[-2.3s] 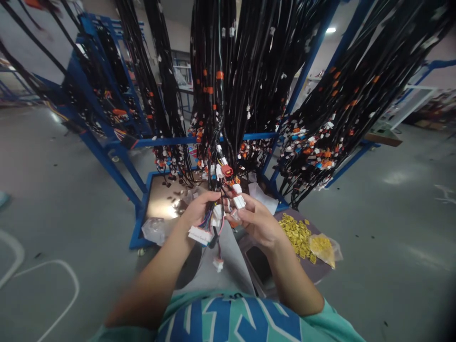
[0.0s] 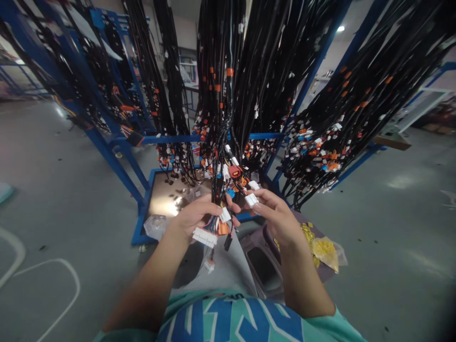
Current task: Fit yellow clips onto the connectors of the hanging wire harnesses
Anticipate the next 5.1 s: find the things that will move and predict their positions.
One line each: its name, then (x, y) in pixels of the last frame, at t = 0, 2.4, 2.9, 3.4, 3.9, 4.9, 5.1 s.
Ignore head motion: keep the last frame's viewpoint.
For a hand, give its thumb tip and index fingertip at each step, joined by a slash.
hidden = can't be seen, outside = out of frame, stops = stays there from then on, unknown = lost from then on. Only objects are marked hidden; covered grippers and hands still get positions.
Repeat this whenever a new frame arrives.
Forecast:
black wire harness with coloured connectors: (222, 198) (217, 196) (217, 196) (221, 196) (227, 195) (246, 191) (245, 188)
left hand: (223, 214)/(231, 201) (222, 192)/(226, 188) (222, 196)/(228, 190) (226, 205)/(235, 190) (229, 203)/(239, 188) (249, 199)/(253, 179) (246, 198)/(250, 180)
right hand: (251, 204)/(249, 198) (216, 211)/(214, 199) (232, 204)/(219, 203) (237, 198)/(229, 197) (237, 216)/(238, 194) (326, 243)/(328, 244) (322, 242)/(326, 243)

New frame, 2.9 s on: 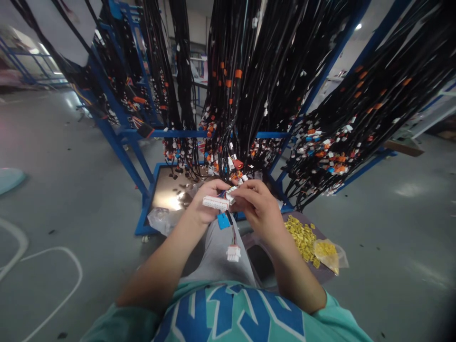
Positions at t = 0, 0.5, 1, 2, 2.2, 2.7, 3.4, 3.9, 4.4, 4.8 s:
black wire harness with coloured connectors: (225, 188) (228, 189) (234, 188) (253, 186) (251, 183) (254, 182) (254, 185) (249, 186) stops
small yellow clip: hidden hidden hidden hidden hidden hidden (300, 209) (273, 195) (264, 197) (264, 198)
left hand: (230, 189)/(236, 183) (233, 198)/(243, 184) (236, 196)/(246, 182) (256, 193)/(260, 175) (253, 193)/(257, 176) (258, 191)/(260, 176) (262, 193)/(264, 177) (257, 195)/(259, 180) stops
right hand: (240, 197)/(227, 196) (244, 191)/(237, 190) (244, 209)/(246, 187) (328, 244)/(330, 246) (323, 243)/(327, 244) (318, 241)/(321, 242) (304, 212)/(303, 214) (275, 195)/(271, 195) (267, 196)/(264, 198) (268, 198)/(264, 201)

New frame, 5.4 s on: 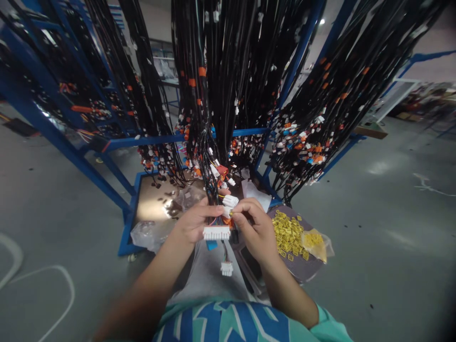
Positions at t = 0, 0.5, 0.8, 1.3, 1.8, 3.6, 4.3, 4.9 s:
black wire harness with coloured connectors: (218, 202) (217, 205) (217, 203) (216, 201) (217, 202) (234, 192) (224, 198) (219, 198)
small yellow clip: hidden hidden hidden hidden hidden hidden (257, 209) (243, 210)
left hand: (228, 212)/(231, 190) (227, 216)/(227, 198) (228, 215)/(228, 197) (223, 212)/(234, 191) (225, 216)/(230, 188) (244, 204)/(243, 189) (234, 209)/(238, 188) (230, 211)/(234, 188)
right hand: (235, 211)/(232, 217) (229, 216)/(238, 212) (229, 215)/(241, 216) (245, 205)/(244, 207) (229, 223)/(227, 214) (308, 234)/(312, 234) (261, 211)/(257, 209) (247, 212)/(243, 210)

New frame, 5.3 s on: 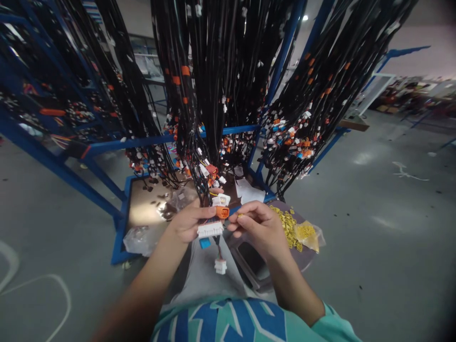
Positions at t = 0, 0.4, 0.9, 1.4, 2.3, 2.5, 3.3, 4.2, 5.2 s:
black wire harness with coloured connectors: (210, 200) (211, 200) (213, 200) (213, 202) (214, 205) (214, 204) (200, 186) (203, 199) (203, 202)
small yellow clip: (238, 216) (236, 215) (228, 213) (228, 215) hidden hidden hidden hidden hidden
left hand: (220, 213)/(226, 190) (221, 213)/(225, 186) (223, 214)/(226, 190) (223, 216)/(225, 190) (225, 219)/(223, 199) (225, 218)/(224, 197) (201, 185)/(205, 186) (208, 206)/(212, 193) (211, 221)/(217, 189)
right hand: (237, 215)/(238, 214) (236, 214)/(236, 215) (227, 213)/(227, 216) (228, 217)/(229, 219) (229, 220)/(232, 218) (228, 217)/(231, 215) (201, 242)/(215, 219) (224, 216)/(223, 209) (212, 219)/(218, 218)

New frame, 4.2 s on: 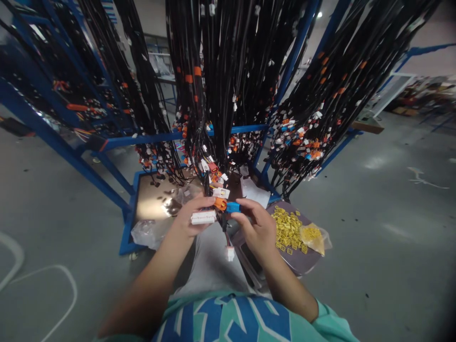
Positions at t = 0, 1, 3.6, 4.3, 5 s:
left hand: (218, 201)/(221, 188) (221, 214)/(227, 185) (224, 206)/(228, 185) (215, 209)/(224, 187) (216, 212)/(219, 193)
right hand: (233, 211)/(232, 204) (221, 213)/(226, 212) (304, 232)/(307, 233) (310, 226)/(308, 228) (239, 214)/(237, 213)

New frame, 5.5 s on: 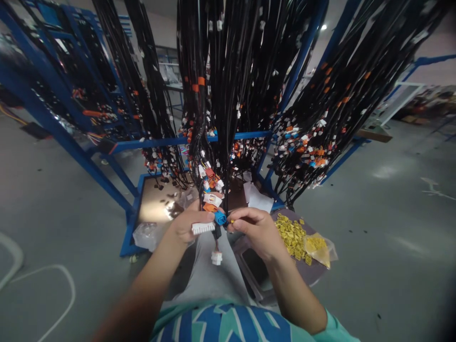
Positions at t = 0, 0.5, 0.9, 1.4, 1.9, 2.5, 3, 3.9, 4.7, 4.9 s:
black wire harness with coloured connectors: (210, 201) (211, 201) (211, 202) (211, 202) (212, 203) (211, 204) (208, 207) (184, 209) (136, 210) (140, 209)
small yellow clip: (232, 221) (222, 222) (222, 223) hidden hidden hidden hidden hidden hidden hidden
left hand: (216, 218)/(221, 195) (217, 217)/(221, 198) (218, 219)/(220, 199) (219, 220)/(221, 204) (219, 222)/(222, 203) (220, 222)/(221, 206) (216, 227)/(219, 207) (177, 235)/(199, 211) (117, 233)/(163, 199) (122, 232)/(163, 203)
right hand: (230, 223)/(231, 219) (223, 220)/(221, 226) (222, 221)/(221, 227) (219, 225)/(223, 228) (220, 226)/(230, 224) (216, 227)/(227, 224) (217, 232)/(224, 229) (226, 184)/(227, 181) (191, 184)/(194, 183) (190, 192)/(192, 185)

